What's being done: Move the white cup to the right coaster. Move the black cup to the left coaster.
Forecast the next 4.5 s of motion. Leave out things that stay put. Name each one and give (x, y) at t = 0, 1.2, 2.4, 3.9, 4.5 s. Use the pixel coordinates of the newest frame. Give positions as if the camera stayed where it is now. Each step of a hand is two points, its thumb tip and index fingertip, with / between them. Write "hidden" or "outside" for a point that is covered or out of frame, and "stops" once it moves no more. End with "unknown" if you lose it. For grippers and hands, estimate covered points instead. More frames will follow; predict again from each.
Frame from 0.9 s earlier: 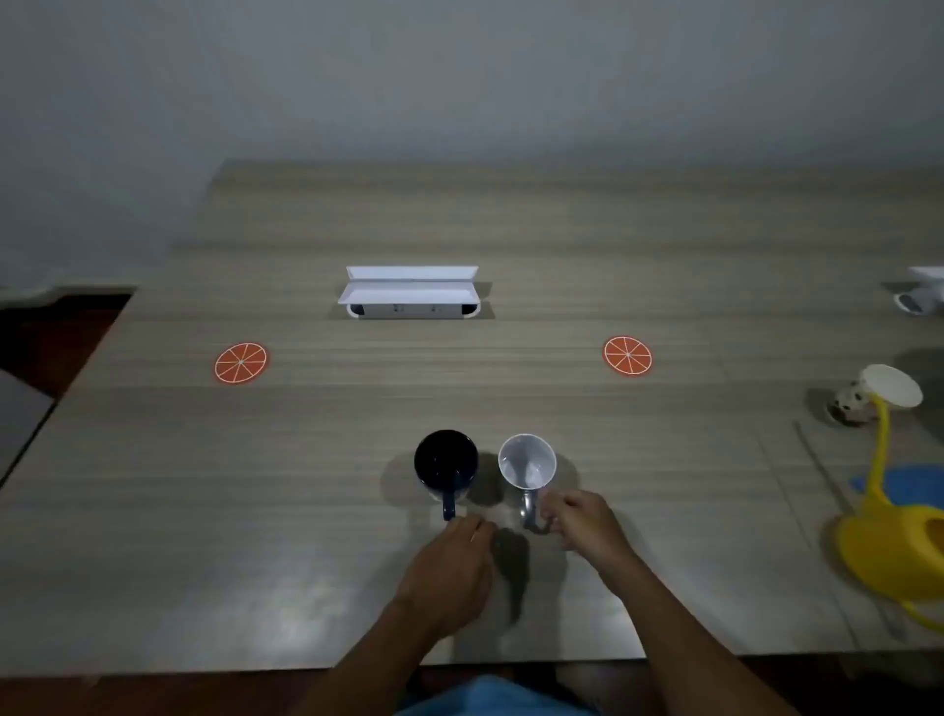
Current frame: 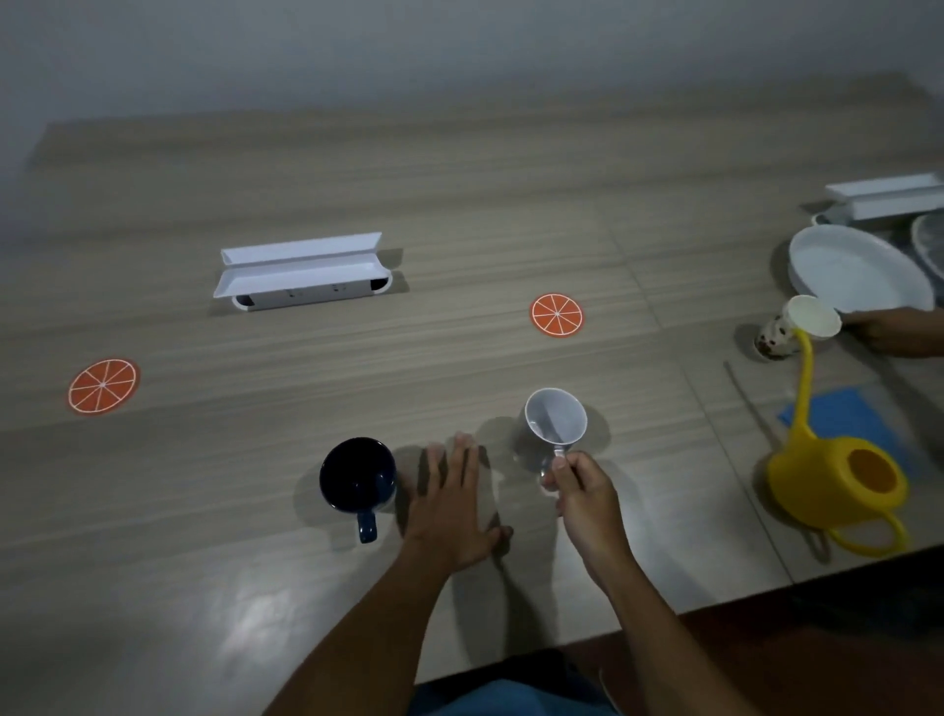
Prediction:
white cup: (552, 428) (570, 295) stops
black cup: (358, 478) (358, 478) (358, 478) (93, 433) (41, 359)
left hand: (511, 525)/(472, 438) (510, 515)/(485, 401) (432, 551)/(418, 513) (88, 479)/(104, 476) (47, 395)/(60, 393)
right hand: (557, 462)/(547, 476) (579, 311)/(570, 317) (478, 473)/(489, 432) (247, 560)/(273, 479) (246, 558)/(275, 478)

